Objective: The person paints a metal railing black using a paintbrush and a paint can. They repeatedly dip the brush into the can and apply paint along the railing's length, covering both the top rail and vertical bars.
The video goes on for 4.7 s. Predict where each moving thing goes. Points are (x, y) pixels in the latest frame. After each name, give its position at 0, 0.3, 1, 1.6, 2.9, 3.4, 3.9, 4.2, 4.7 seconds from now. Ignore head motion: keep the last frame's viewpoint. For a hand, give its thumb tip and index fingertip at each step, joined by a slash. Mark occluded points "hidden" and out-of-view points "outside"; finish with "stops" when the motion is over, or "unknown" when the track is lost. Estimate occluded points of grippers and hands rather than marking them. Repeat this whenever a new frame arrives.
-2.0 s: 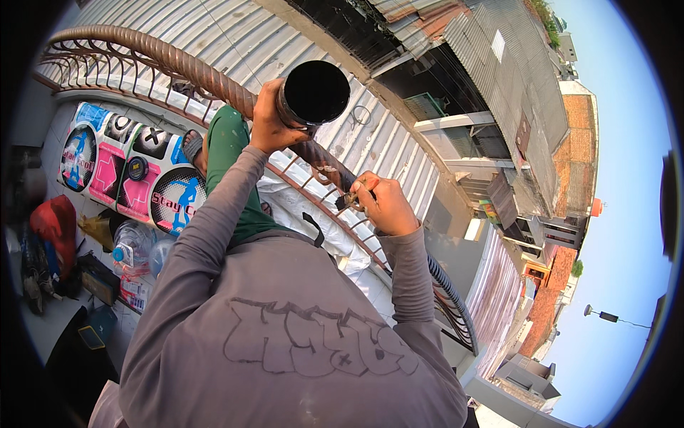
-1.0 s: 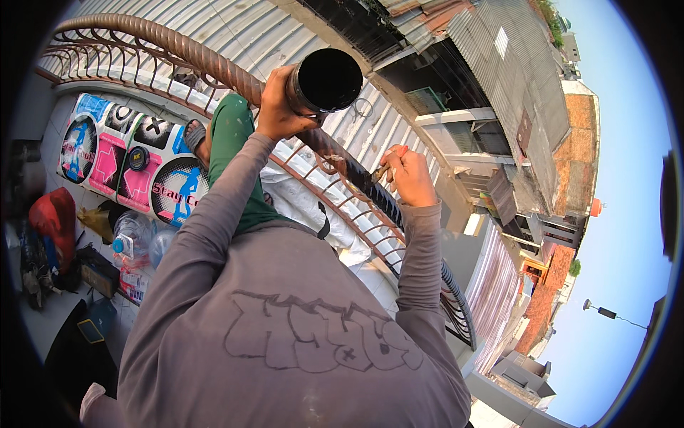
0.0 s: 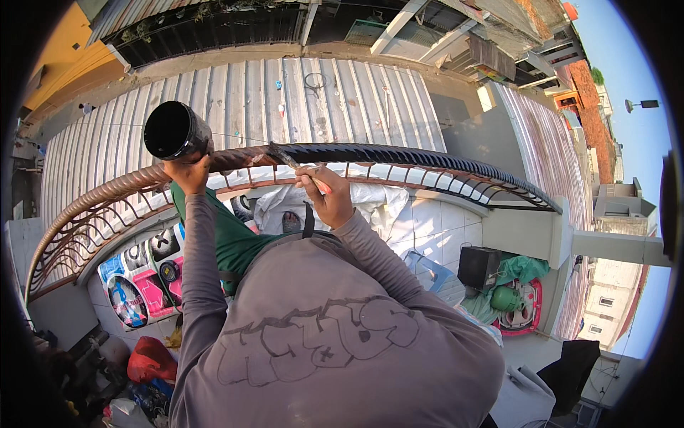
black paint can: (177, 133) (162, 134) (155, 127) (148, 127) (164, 135) (171, 180) (318, 207) (388, 229) (468, 232)
paintbrush with red-tipped handle: (302, 171) (394, 175) (428, 186) (359, 173) (388, 158) (404, 143) (438, 256) (441, 289) (474, 284)
left hand: (210, 150)/(179, 139) (196, 141)/(165, 132) (188, 131)/(152, 124) (183, 131)/(143, 126) (197, 140)/(172, 130) (208, 185)/(181, 169) (342, 230)/(340, 218) (385, 265)/(389, 254) (461, 249)/(471, 224)
right hand: (305, 179)/(302, 176) (396, 187)/(393, 182) (426, 189)/(426, 186) (356, 197)/(361, 184) (387, 168)/(386, 163) (404, 153)/(401, 147) (445, 261)/(438, 257) (445, 298)/(440, 291) (479, 294)/(476, 288)

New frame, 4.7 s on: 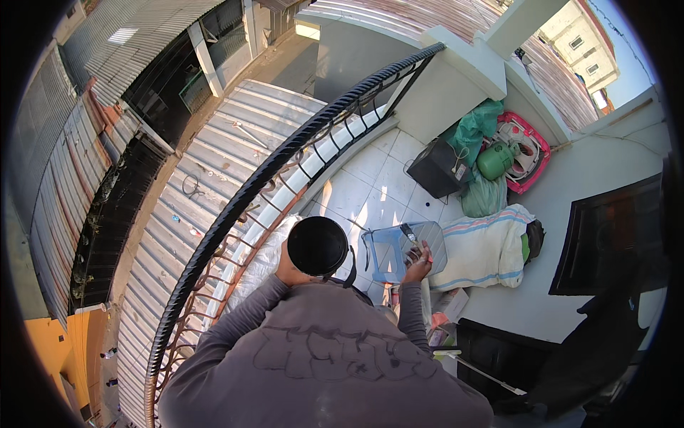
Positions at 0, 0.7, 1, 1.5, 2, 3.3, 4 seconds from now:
black paint can: (317, 247) (333, 194) (364, 166) (375, 135) (391, 164) (317, 266) (359, 222)
paintbrush with red-tipped handle: (415, 241) (445, 175) (457, 143) (471, 136) (441, 119) (429, 187) (397, 168)
left hand: (325, 274)/(316, 232) (347, 225)/(341, 184) (387, 187)/(373, 160) (402, 155)/(394, 145) (421, 174)/(408, 161) (317, 265)/(295, 249) (370, 236)/(326, 211)
right hand: (428, 247)/(423, 240) (456, 177)/(448, 174) (464, 140)/(456, 140) (477, 134)/(469, 135) (451, 118)/(443, 121) (439, 179)/(431, 182) (409, 162)/(401, 166)

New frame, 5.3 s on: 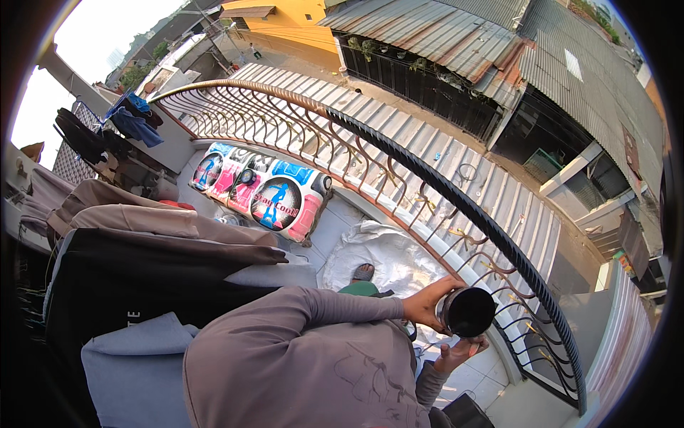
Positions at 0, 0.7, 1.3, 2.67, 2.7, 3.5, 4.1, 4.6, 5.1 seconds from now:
black paint can: (466, 311) (410, 314) (430, 293) (411, 272) (411, 271) (422, 264) (435, 258) (427, 239) (429, 244)
paintbrush with red-tipped handle: (473, 340) (436, 343) (493, 325) (460, 322) (461, 323) (471, 322) (475, 265) (476, 264) (489, 285)
white plastic drop sheet: (385, 262) (385, 262) (385, 262) (425, 287) stops
left hand: (446, 332)/(468, 287) (402, 322)/(426, 302) (425, 298)/(443, 294) (407, 283)/(422, 275) (407, 282)/(421, 274) (415, 276)/(433, 267) (415, 266)/(434, 259) (415, 256)/(420, 250) (422, 262)/(425, 246)
right hand: (445, 349)/(472, 328) (446, 342)/(442, 341) (498, 335)/(496, 329) (453, 303)/(466, 311) (455, 305)/(466, 311) (463, 310)/(469, 312) (479, 253)/(482, 264) (478, 265)/(475, 260) (500, 293)/(496, 286)

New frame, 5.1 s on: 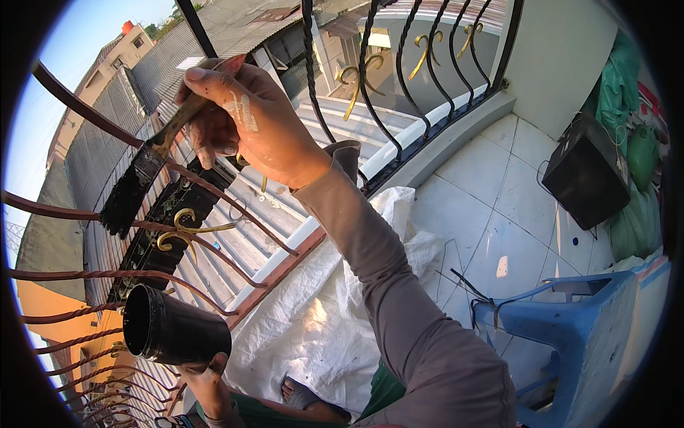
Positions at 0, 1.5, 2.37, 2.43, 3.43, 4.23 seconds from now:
black paint can: (174, 327) (232, 308) (233, 295) (234, 295) (207, 296) (197, 302)
paintbrush with red-tipped handle: (169, 137) (174, 310) (204, 298) (204, 295) (158, 272) (142, 242)
left hand: (215, 352)/(189, 333) (258, 340)/(198, 305) (268, 327)/(208, 294) (267, 326)/(208, 294) (255, 324)/(207, 295) (243, 327)/(195, 297)
right hand: (195, 73)/(182, 105) (185, 327)/(169, 307) (212, 309)/(204, 293) (214, 310)/(206, 293) (147, 275)/(156, 252) (131, 243)/(144, 223)

